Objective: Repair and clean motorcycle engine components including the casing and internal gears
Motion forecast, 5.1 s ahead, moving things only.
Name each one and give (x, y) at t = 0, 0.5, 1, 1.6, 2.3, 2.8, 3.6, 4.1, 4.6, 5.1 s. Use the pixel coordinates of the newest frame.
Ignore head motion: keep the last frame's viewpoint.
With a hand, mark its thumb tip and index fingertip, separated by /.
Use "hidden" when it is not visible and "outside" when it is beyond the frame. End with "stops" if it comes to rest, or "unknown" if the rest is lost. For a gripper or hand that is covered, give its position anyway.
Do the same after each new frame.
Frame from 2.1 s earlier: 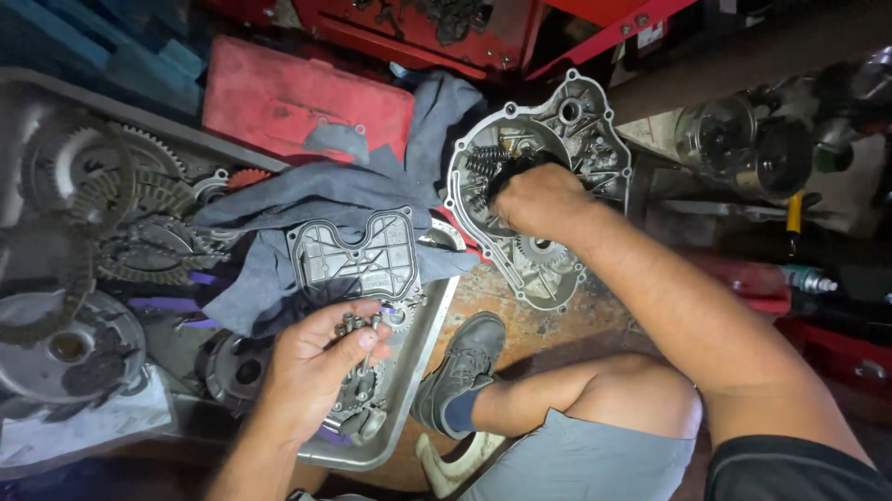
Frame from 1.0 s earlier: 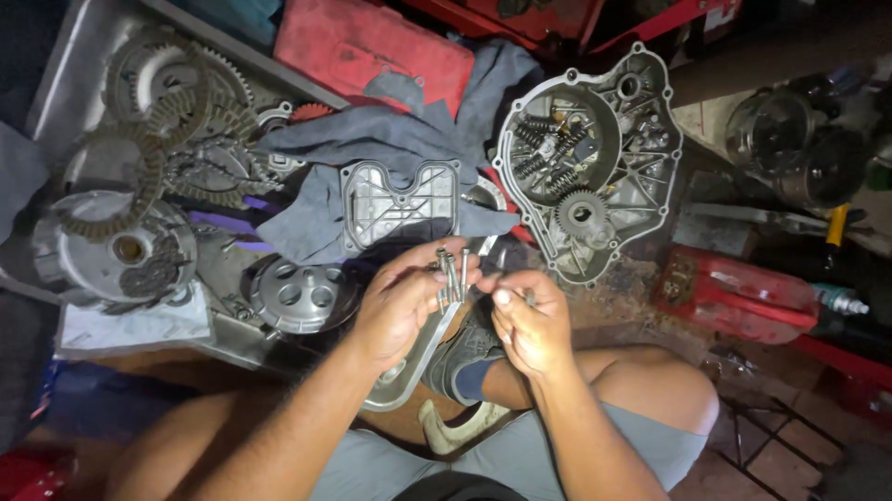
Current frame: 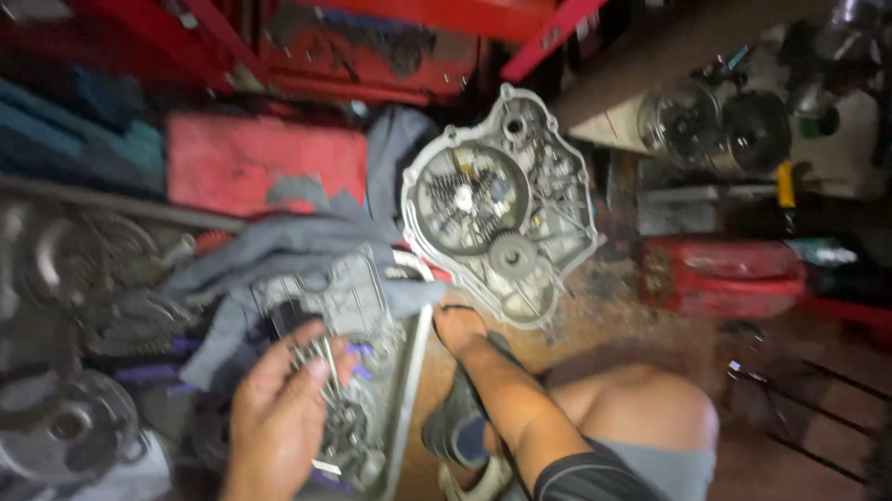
bunch of steel bolts: (315, 358) (313, 351) (306, 363) (289, 369) (319, 350) (326, 345) (368, 335) (370, 340) (371, 355) (383, 357)
small dark steel gear: (511, 256) (511, 256) (511, 256) (515, 252) (479, 240) stops
left hand: (319, 374)/(319, 331) (315, 364)/(315, 325) (310, 376)/(311, 337) (286, 383)/(289, 339) (320, 363)/(324, 324) (327, 359)/(331, 319) (364, 355)/(370, 294) (347, 343)/(377, 294) (328, 306)/(396, 298) (332, 309)/(403, 304)
right hand: (441, 315)/(443, 314) (437, 311)/(441, 305) (439, 341)/(446, 343) (505, 278)/(529, 246) (532, 237)/(536, 236) (482, 179)/(487, 188) (409, 315)/(409, 309) (474, 210)/(481, 193) (375, 338)/(358, 327) (387, 338)/(380, 325)

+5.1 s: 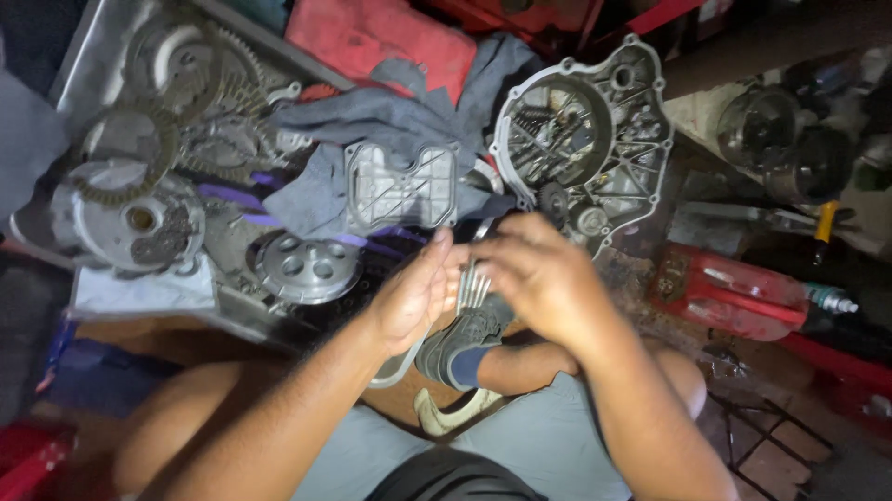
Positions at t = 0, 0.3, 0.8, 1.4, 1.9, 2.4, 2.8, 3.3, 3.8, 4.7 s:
bunch of steel bolts: (472, 284) (480, 287) (467, 293) (434, 233) (430, 252) (473, 308) (489, 302) (500, 286) (516, 283) (589, 211)
few long steel bolts: hidden hidden (520, 382) (514, 388) (519, 347) (548, 294) (565, 263) (556, 265) hidden hidden
left hand: (439, 230)/(492, 245) (467, 230)/(503, 249) (465, 283)/(480, 269) (455, 237)/(444, 226) (453, 230)/(452, 220) (488, 290)/(489, 283) (495, 282)/(509, 278) (498, 255)/(516, 262) (507, 254)/(521, 259) (579, 210)/(582, 196)
right hand: (486, 266)/(479, 253) (499, 304)/(494, 298) (525, 362)/(521, 357) (514, 370)/(484, 361) (513, 324)/(496, 304) (554, 265)/(548, 251) (580, 237)/(573, 221) (574, 237)/(566, 227) (546, 248)/(541, 237) (638, 196)/(637, 183)

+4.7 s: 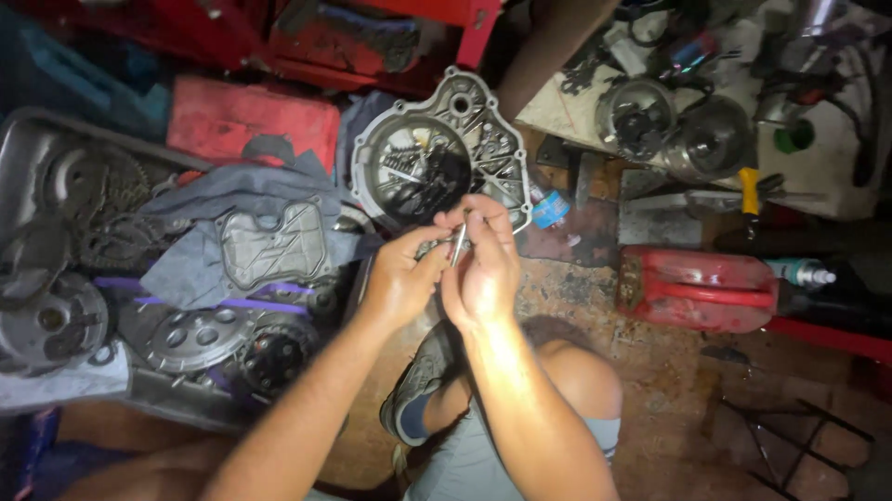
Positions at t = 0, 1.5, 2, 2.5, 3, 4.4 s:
bunch of steel bolts: (449, 245) (467, 185) (493, 205) (543, 179) (570, 217) (476, 266)
left hand: (447, 248)/(449, 234) (457, 204)/(458, 212) (491, 223)/(489, 230) (508, 195)/(500, 197) (524, 219)/(513, 205) (468, 254)/(457, 289)
right hand: (477, 216)/(471, 204) (527, 211)/(526, 191) (508, 218)/(523, 191) (563, 205)/(581, 176) (626, 242)/(642, 219) (495, 238)/(530, 183)

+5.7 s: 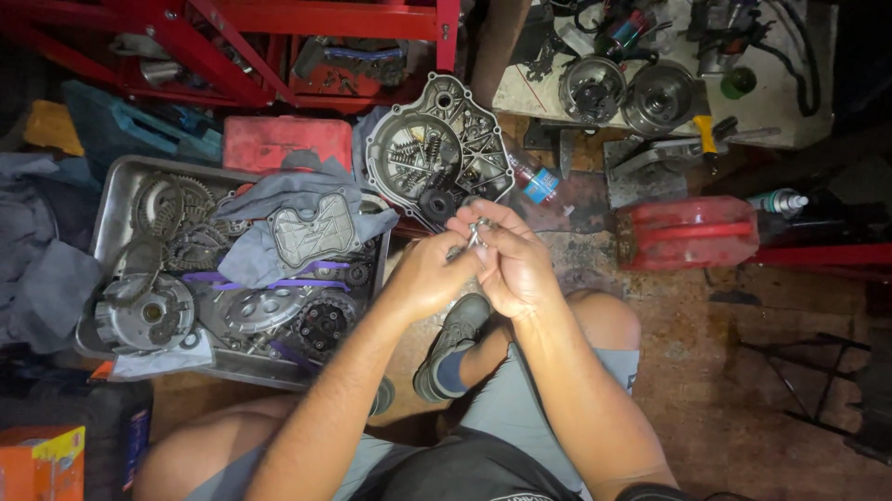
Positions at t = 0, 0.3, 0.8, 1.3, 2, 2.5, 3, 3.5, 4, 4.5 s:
bunch of steel bolts: (472, 239) (469, 242) (478, 243) (467, 232) (476, 212) (418, 299) hidden hidden hidden hidden
grey cloth rag: (283, 192) (283, 192) (283, 192) (283, 192) (283, 192) (268, 241) (265, 321) (314, 296) (327, 317) (309, 323)
left hand: (480, 255)/(470, 270) (478, 263)/(463, 251) (464, 267)/(463, 261) (457, 243)/(458, 237) (399, 218)/(393, 198) (252, 237)/(259, 225) (242, 387)/(250, 349) (352, 385)/(358, 354) unknown
right hand: (484, 226)/(478, 203) (489, 224)/(489, 206) (496, 220)/(499, 206) (480, 208)/(481, 196) (479, 195)/(478, 181) (419, 276)/(408, 262) (303, 340)/(296, 302) (288, 384)/(271, 322) (361, 346)/(354, 335) (352, 354)/(319, 337)

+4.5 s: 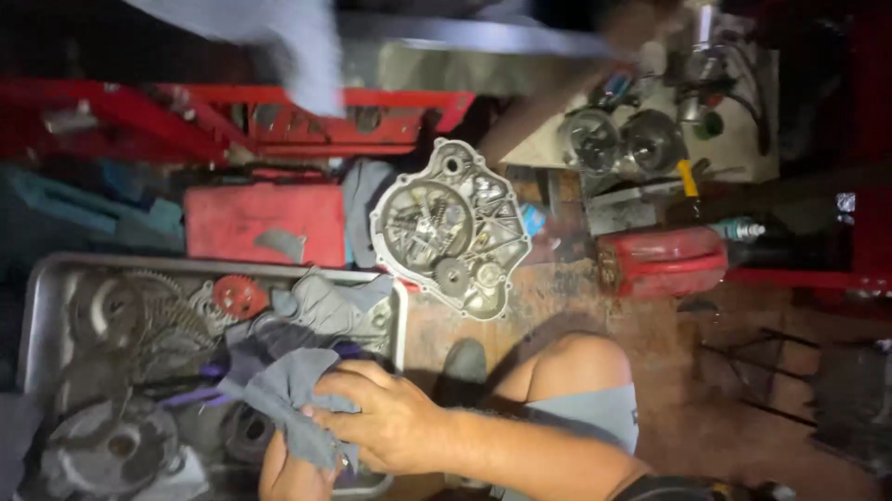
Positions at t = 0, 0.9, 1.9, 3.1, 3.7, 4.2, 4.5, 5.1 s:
left hand: (307, 428)/(313, 392) (37, 469)/outside unknown
right hand: (344, 433)/(308, 415) outside unknown

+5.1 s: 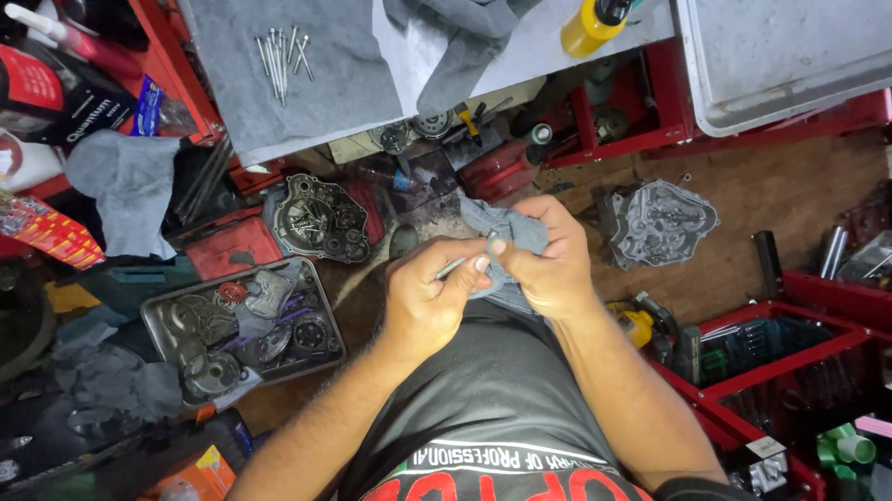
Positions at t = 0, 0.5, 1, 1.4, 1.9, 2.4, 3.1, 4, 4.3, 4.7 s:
bunch of steel bolts: (460, 264) (475, 260) (480, 264) (482, 263) (486, 263) (492, 264) (489, 260) (514, 250) (505, 245) (509, 252)
grey cloth rag: (507, 234) (510, 232) (516, 235) (519, 232) (521, 232) (525, 235) (529, 237) (540, 245) (523, 251) (527, 243)
left hand: (488, 260)/(489, 248) (493, 254)/(500, 245) (493, 253)/(501, 246) (496, 252)/(498, 254) (498, 248)/(503, 254) (501, 246)/(504, 254) (502, 252)/(500, 255) (491, 261)/(494, 237) stops
right hand: (491, 249)/(513, 219) (501, 247)/(515, 216) (502, 252)/(523, 215) (502, 253)/(523, 220) (505, 251)/(525, 215) (507, 253)/(526, 217) (512, 251)/(532, 215) (540, 245)/(554, 220) (509, 257)/(529, 223) (511, 251)/(534, 213)

